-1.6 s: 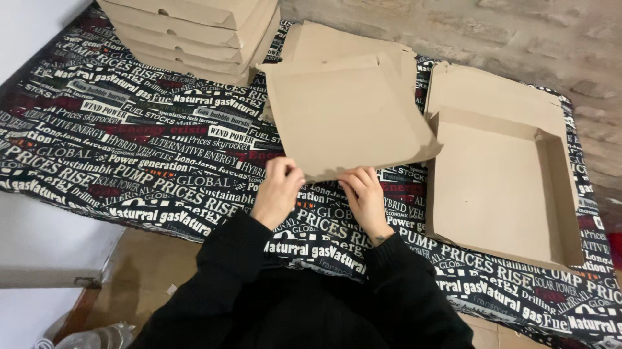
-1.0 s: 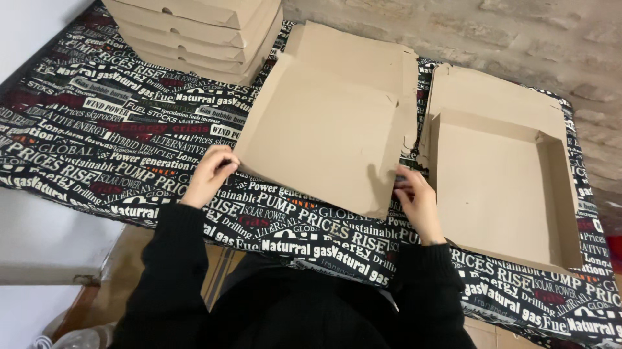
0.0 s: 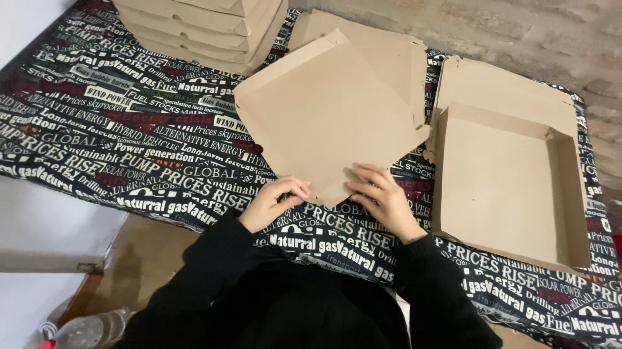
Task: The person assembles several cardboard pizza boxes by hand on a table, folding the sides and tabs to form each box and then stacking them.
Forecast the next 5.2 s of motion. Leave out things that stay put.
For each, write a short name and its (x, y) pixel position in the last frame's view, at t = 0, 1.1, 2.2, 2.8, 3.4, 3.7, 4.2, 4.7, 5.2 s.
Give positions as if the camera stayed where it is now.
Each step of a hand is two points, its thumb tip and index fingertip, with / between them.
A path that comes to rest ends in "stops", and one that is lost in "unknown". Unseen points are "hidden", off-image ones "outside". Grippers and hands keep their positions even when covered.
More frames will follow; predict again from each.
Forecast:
cardboard pizza box lid: (330, 118) (333, 116) (348, 156) (354, 142) (358, 144) (349, 149) (326, 137) (326, 139) (340, 140)
left hand: (303, 198)/(307, 200) (316, 196)/(311, 199) (263, 173)/(258, 158) (297, 221)/(296, 217) (298, 204)/(292, 205) (285, 203)/(276, 196) (245, 162)/(237, 139) (313, 230)/(307, 227) (304, 220)/(300, 223)
right hand: (350, 195)/(345, 182) (329, 193)/(332, 196) (404, 207)/(401, 205) (342, 206)/(347, 206) (328, 209)/(333, 213) (329, 219)/(330, 218) (381, 217)/(371, 207) (330, 217)/(331, 218) (334, 214)/(332, 216)

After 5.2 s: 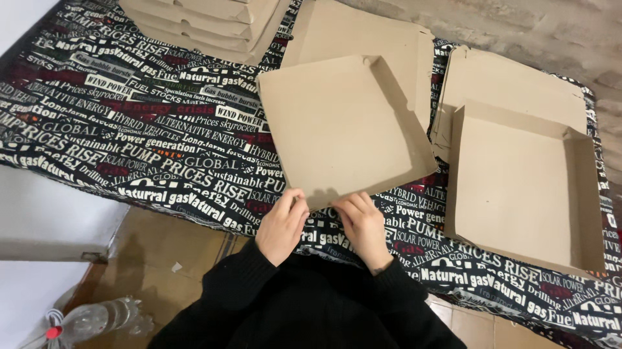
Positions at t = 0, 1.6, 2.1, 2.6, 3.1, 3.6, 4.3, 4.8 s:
cardboard pizza box lid: (345, 131) hidden outside (402, 64) (365, 120) (360, 157) (400, 162) (415, 163)
cardboard pizza box base: (523, 186) (503, 164) (384, 161) (369, 155) (362, 182) hidden hidden hidden
left hand: (307, 212)/(303, 214) (414, 220)/(412, 216) (312, 210)/(305, 208) (307, 206)/(299, 201) (306, 202)/(298, 192) (302, 202)/(288, 167) (300, 204)/(315, 179) (313, 209)/(317, 179)

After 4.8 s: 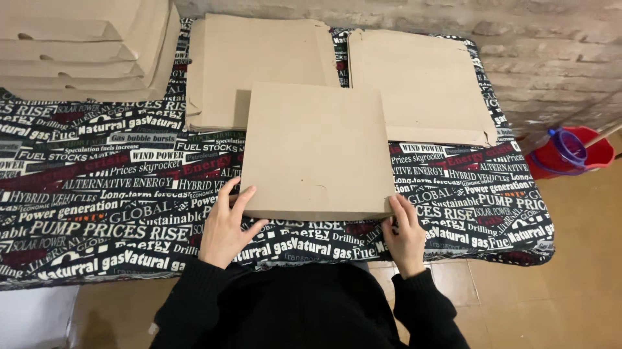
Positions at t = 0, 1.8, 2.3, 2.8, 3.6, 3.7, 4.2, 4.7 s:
cardboard pizza box lid: (317, 150) (279, 190) outside outside outside stops
cardboard pizza box blank: (420, 87) (420, 87) (420, 87) (420, 87) (429, 85) (427, 86) (426, 81) (544, 10)
left hand: (260, 220)/(254, 189) (209, 207)/(191, 169) (20, 1)/outside (61, 33)/outside (235, 249)/(225, 221) (234, 253)/(232, 230) (230, 258)/(238, 241) (197, 240)/(168, 212)
right hand: (392, 217)/(391, 199) (376, 187)/(373, 164) unknown

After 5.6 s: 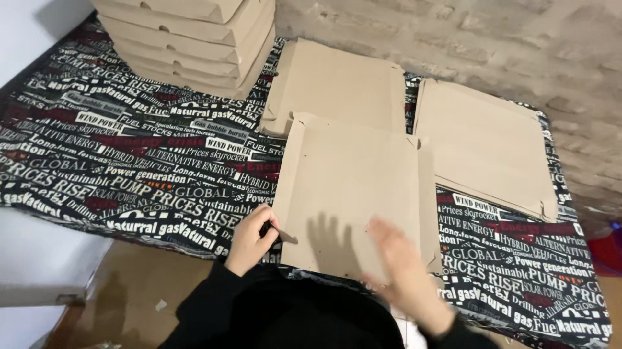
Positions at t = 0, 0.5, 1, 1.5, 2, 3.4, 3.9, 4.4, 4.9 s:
cardboard pizza box blank: (355, 194) (358, 192) (369, 182) (371, 181) (378, 181) (390, 184) (383, 178) (394, 204) (373, 189)
left hand: (275, 228)/(275, 231) (289, 223)/(282, 228) (300, 233)/(300, 233) (298, 221)/(294, 222) (292, 215)/(298, 205) (314, 240)/(315, 242) (303, 216)/(310, 214) (327, 237)/(327, 201) (300, 220)/(305, 225)
right hand: (360, 271)/(373, 222) (325, 262)/(330, 246) (333, 236)/(335, 242) (363, 251)/(366, 243) (450, 270)/(442, 244) (371, 234)/(378, 232) (427, 258)/(428, 257) (361, 278)/(363, 275) (317, 278)/(331, 244)

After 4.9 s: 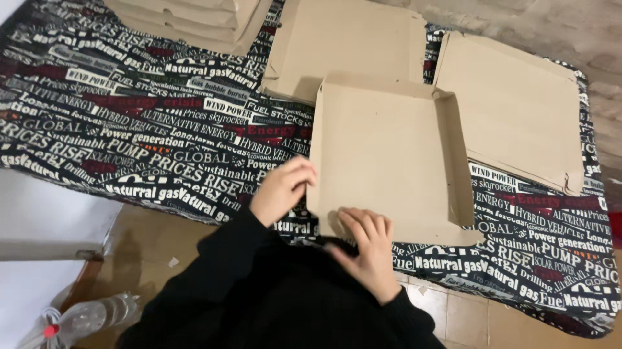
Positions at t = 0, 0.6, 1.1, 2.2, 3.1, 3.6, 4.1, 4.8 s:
cardboard pizza box blank: (389, 157) (388, 149) (391, 147) (404, 153) (516, 178) stops
cardboard pizza box blank: (345, 44) (345, 44) (345, 44) (345, 44) (345, 44) (374, 58) stops
left hand: (307, 188)/(313, 193) (306, 208)/(303, 208) (313, 187)/(309, 187) (323, 194)/(327, 194) (282, 95)/(271, 80) (290, 100)/(275, 80) (293, 93)/(275, 71) (284, 107)/(277, 82)
right hand: (324, 247)/(339, 213) (351, 201)/(353, 208) (337, 207)/(338, 205) (367, 212)/(368, 212) (460, 219)/(466, 224) (461, 217)/(462, 219) stops

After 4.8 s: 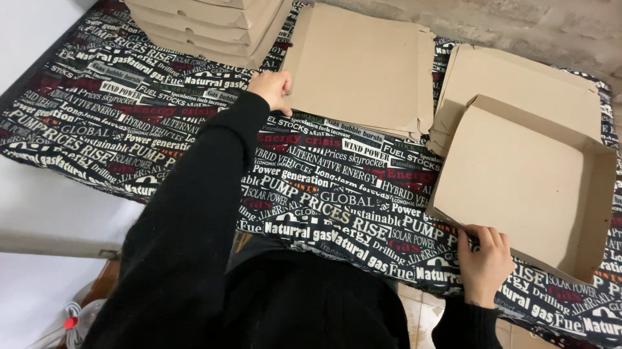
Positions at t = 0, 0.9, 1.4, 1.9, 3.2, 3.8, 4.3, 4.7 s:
cardboard pizza box blank: (358, 70) (352, 51) outside (356, 73) (315, 106) (321, 104) (305, 111) (316, 112)
left hand: (292, 117)/(286, 94) (317, 71)/(323, 64) outside (274, 106)/(267, 85) (276, 168)/(277, 169) (278, 167)/(277, 168) (270, 173)/(270, 156) (302, 177)/(302, 178)
right hand: (466, 229)/(465, 230) (465, 230)/(469, 228) (480, 240)/(477, 230) (363, 198)/(370, 186) (347, 167)/(353, 169) (330, 174)/(336, 178) (413, 191)/(396, 173) (390, 189)/(376, 172)

